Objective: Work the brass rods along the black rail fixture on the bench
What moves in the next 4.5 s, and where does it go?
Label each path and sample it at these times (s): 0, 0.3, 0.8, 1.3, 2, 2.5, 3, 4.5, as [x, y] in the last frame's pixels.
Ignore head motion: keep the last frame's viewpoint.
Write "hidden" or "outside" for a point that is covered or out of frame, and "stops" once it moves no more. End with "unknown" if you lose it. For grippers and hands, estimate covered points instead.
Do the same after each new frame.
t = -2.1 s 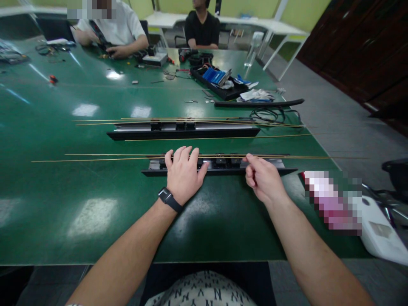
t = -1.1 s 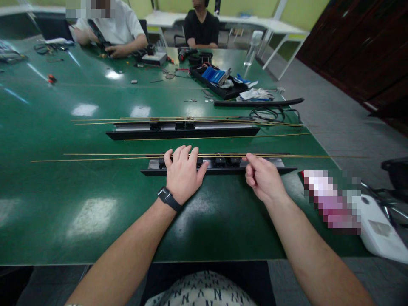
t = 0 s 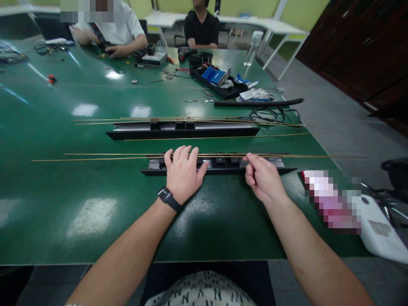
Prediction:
long thin brass rod: [184, 157] [185, 157] [184, 158] [183, 158] [184, 158] [187, 158] [190, 157] [193, 157]

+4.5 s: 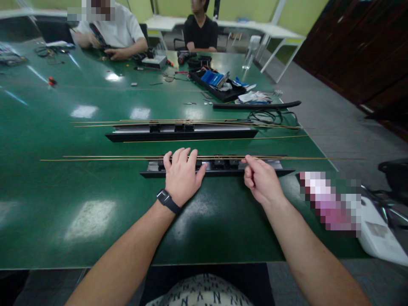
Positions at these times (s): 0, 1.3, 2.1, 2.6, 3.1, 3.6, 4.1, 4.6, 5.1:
long thin brass rod: [192, 159] [196, 159] [199, 159] [203, 158] [202, 158] [200, 159] [197, 159] [193, 159] [186, 160]

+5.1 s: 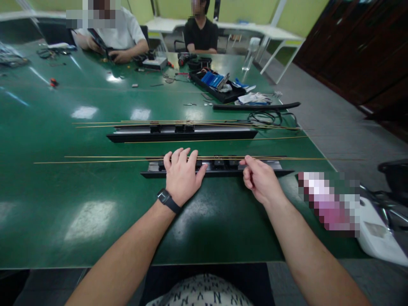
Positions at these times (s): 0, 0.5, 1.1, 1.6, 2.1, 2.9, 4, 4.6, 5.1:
long thin brass rod: [186, 160] [183, 160] [180, 160] [175, 160] [173, 160] [168, 160] [166, 160] stops

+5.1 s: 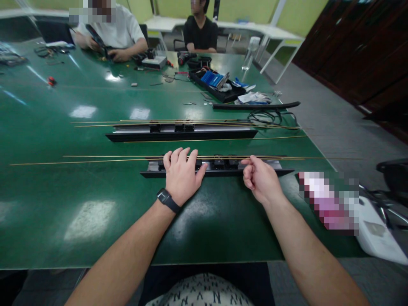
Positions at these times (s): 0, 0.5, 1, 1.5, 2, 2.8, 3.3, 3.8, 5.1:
long thin brass rod: [163, 160] [161, 159] [158, 160] [157, 159] [154, 159] [156, 160] [153, 160] [150, 160] [148, 160]

